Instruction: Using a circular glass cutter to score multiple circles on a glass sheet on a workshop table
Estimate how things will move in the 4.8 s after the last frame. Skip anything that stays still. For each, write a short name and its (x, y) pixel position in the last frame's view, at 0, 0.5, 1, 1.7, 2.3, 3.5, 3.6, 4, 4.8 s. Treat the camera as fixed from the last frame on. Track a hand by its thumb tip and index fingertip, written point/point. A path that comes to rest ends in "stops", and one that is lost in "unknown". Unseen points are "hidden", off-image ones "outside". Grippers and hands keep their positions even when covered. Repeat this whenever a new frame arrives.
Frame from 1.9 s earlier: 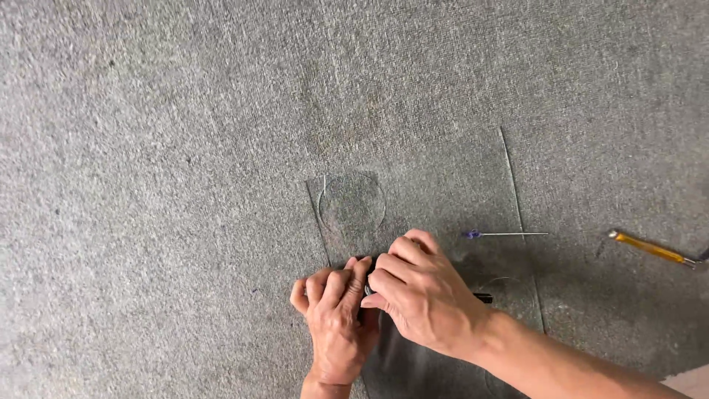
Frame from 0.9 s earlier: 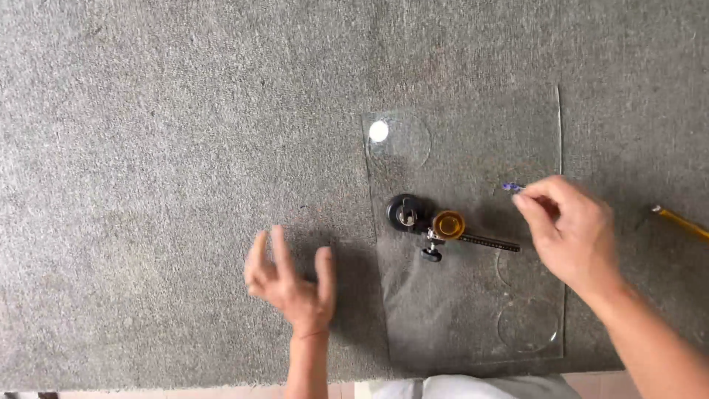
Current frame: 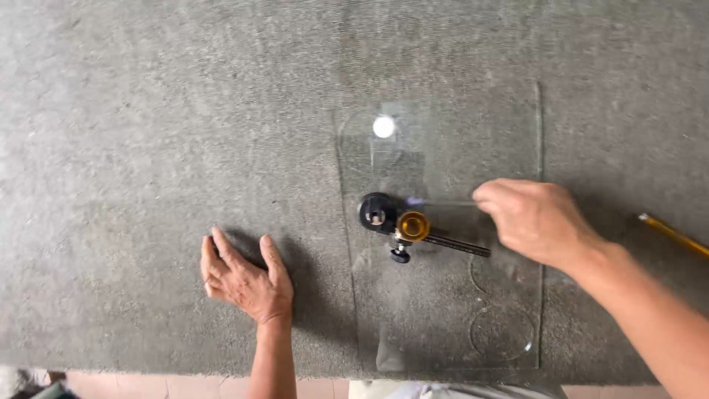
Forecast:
black circular glass cutter with amber cap: (407, 225) (407, 225) (407, 225) (407, 225) (407, 225) (407, 225) (407, 225) (406, 229) (401, 255)
thin metal swab with purple tip: (451, 203) (430, 147) (359, 209) (400, 263) (412, 288) (543, 163) (532, 147) (524, 137) (524, 137)
left hand: (264, 237)/(213, 232) (266, 238)/(212, 231) (266, 238)/(214, 228) (265, 241)/(214, 226) (269, 241)/(216, 226) (276, 241)/(223, 227) (276, 241)/(224, 227) (264, 218)/(214, 203) (253, 171)/(194, 154)
right hand: (490, 203)/(477, 208) (468, 158)/(460, 160) (363, 251)/(363, 247) (411, 298)/(404, 306) (425, 327)/(422, 328) (578, 177)/(576, 178) (570, 162)/(570, 160) (458, 247)/(465, 237) (383, 313)/(401, 316)

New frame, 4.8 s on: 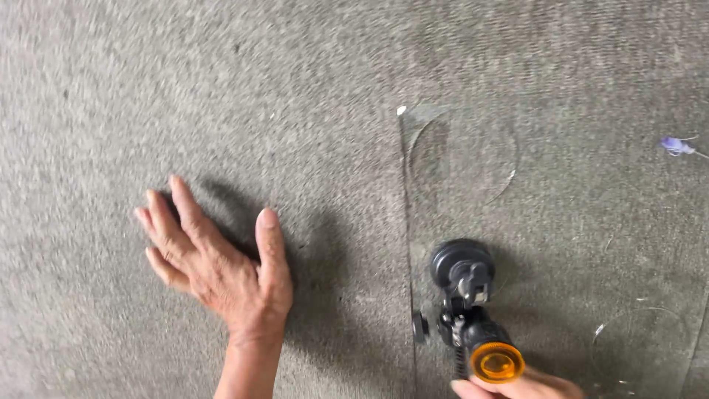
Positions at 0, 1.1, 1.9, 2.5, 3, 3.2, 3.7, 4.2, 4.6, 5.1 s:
black circular glass cutter with amber cap: (473, 316) (405, 325) (472, 256) (514, 291) (508, 290) (509, 305) (467, 288) (461, 283) (356, 324) (279, 278)
left hand: (270, 216)/(171, 185) (258, 238)/(159, 219) (257, 236)/(131, 213) (263, 233)/(137, 202) (295, 258)/(175, 207) (406, 310)/(352, 236) (461, 297)/(454, 247) (473, 296)/(467, 244) (382, 378)/(357, 365) (289, 313)/(244, 312)
right hand: (449, 398)/outside (434, 338)/(393, 239) (461, 209)/(569, 100) (533, 287)/(646, 263) (530, 293)/(623, 282) (532, 307)/(646, 298) (439, 274)/(448, 268) (498, 322)/(514, 327) outside unknown

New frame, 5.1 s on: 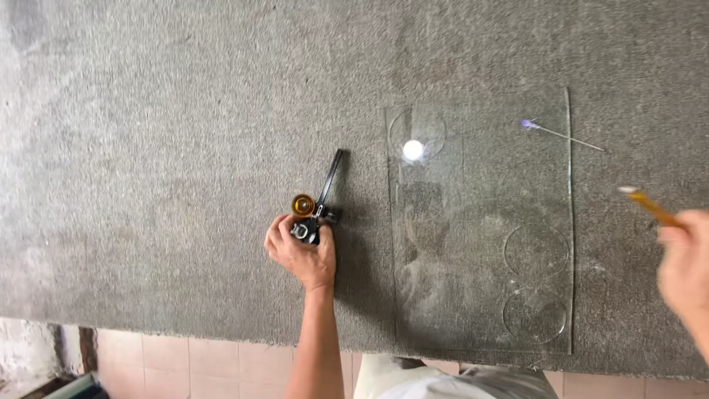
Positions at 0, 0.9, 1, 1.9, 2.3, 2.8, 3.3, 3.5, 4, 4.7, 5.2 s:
black circular glass cutter with amber cap: (315, 211) (315, 212) (307, 210) (350, 246) (461, 311) (445, 265) (453, 262) (454, 263) (439, 240) (384, 243) (418, 227)
yellow pen-style glass cutter: (627, 223) (461, 211) (521, 197) (663, 230) stops
left hand: (320, 228)/(295, 219) (316, 223)/(290, 213) (317, 223)/(290, 214) (371, 267)/(361, 251) (451, 322)/(451, 304) (426, 277)/(414, 236) (420, 269)/(410, 234) (421, 274)/(407, 245) (408, 268)/(398, 250) (387, 262)/(392, 255) (399, 265)/(391, 248)

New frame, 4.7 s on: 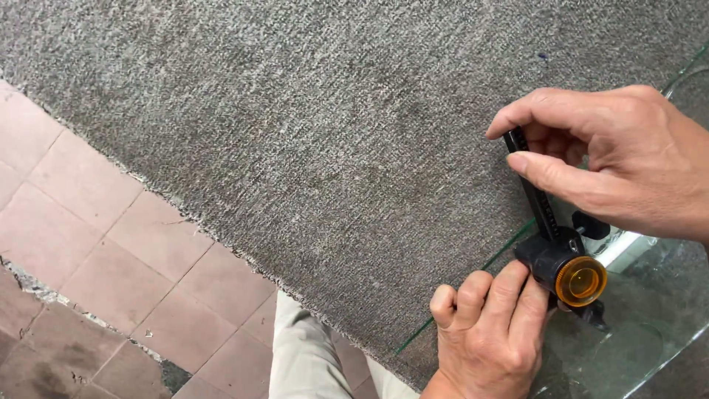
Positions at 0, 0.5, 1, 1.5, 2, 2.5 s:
black circular glass cutter with amber cap: (564, 262) (610, 274) (605, 298) (554, 336) (558, 342) (605, 358)
left hand: (537, 290)/(536, 278) (562, 313)/(542, 267) (562, 314)/(560, 268) (535, 312)/(568, 268) (544, 318)/(568, 271) (560, 321)/(574, 273)
right hand: (517, 162)/(494, 138) (669, 187)/(673, 167) (677, 260)/(686, 258) (583, 387)/(576, 397) (580, 386)/(574, 396) (675, 394)/(685, 389)

